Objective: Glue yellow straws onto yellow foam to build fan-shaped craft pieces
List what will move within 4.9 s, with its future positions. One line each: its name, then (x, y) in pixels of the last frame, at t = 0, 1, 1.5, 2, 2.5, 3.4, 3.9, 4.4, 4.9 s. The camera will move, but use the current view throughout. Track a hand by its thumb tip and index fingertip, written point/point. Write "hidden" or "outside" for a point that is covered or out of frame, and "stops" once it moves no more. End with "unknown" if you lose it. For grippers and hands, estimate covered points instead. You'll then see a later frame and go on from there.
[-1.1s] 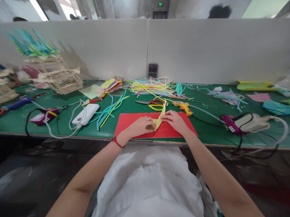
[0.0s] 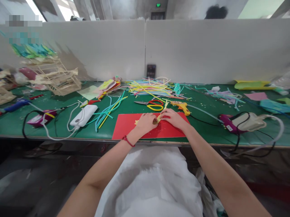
right hand: (161, 118)/(159, 119) (185, 110)/(189, 103) (165, 114)/(164, 116) (162, 117)/(160, 118) (157, 121)/(156, 122) (161, 124)/(157, 126) stops

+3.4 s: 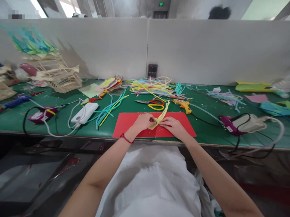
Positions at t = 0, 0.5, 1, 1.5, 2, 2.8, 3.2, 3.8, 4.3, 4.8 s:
red rectangular mat: (158, 130) (158, 130) (158, 130) (158, 130) (158, 130) (158, 130) (158, 130) (154, 125) stops
right hand: (162, 124)/(158, 126) (162, 126)/(157, 126) (162, 126)/(157, 127) (162, 125)/(158, 125) (162, 127)/(157, 124) (160, 130)/(156, 127) (158, 134)/(159, 116) (158, 127)/(158, 113) (161, 124)/(157, 121) (160, 125)/(157, 122)

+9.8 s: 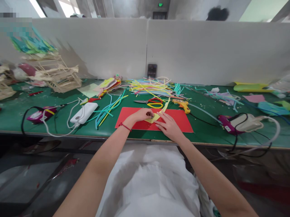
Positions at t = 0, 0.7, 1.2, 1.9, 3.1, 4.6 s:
yellow foam fan piece with yellow straws: (156, 117) (157, 117) (157, 117) (157, 116) (149, 118) (147, 117)
left hand: (151, 117)/(153, 117) (153, 120)/(153, 118) (152, 120)/(153, 118) (152, 118)/(153, 118) (147, 129)/(149, 123) (135, 114)/(136, 114)
right hand: (158, 125)/(155, 121) (159, 124)/(156, 122) (158, 125)/(155, 123) (158, 124)/(156, 123) (152, 115)/(148, 111) (151, 117)/(146, 114)

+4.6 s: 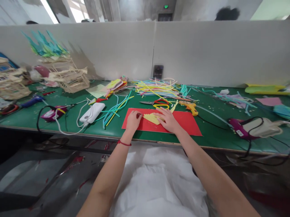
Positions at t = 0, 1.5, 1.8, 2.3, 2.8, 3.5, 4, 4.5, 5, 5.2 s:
left hand: (141, 114)/(142, 114) (143, 115)/(141, 116) (143, 113)/(141, 114) (146, 111)/(146, 115) (146, 114)/(146, 114) (146, 113)/(146, 111) (145, 112)/(143, 110) (144, 110)/(142, 109) (147, 111)/(148, 111) (150, 114)/(150, 113)
right hand: (157, 118)/(153, 115) (154, 122)/(151, 123) (155, 122)/(151, 122) (154, 122)/(151, 122) (155, 121)/(152, 121) (171, 110)/(170, 111) (173, 108)/(172, 111) (171, 109)/(171, 109) (169, 110)/(175, 102) (168, 110)/(170, 108)

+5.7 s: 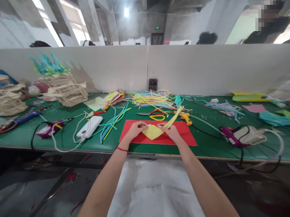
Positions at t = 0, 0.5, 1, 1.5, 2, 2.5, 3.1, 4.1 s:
yellow foam fan piece with yellow straws: (154, 131) (156, 125) (155, 126) (154, 127) (154, 127) (153, 129) (152, 128) (152, 120)
left hand: (148, 127)/(147, 127) (145, 122)/(146, 119) (149, 128)/(150, 124) (147, 124)/(147, 126) (147, 123)/(146, 125) (145, 123)/(146, 122) (144, 122)/(144, 118) (160, 125)/(156, 118)
right hand: (159, 126)/(158, 125) (164, 122)/(164, 123) (162, 123)/(162, 123) (160, 124)/(161, 124) (164, 121)/(160, 122) (166, 120)/(161, 123) (166, 121)/(165, 121) (168, 120)/(168, 119)

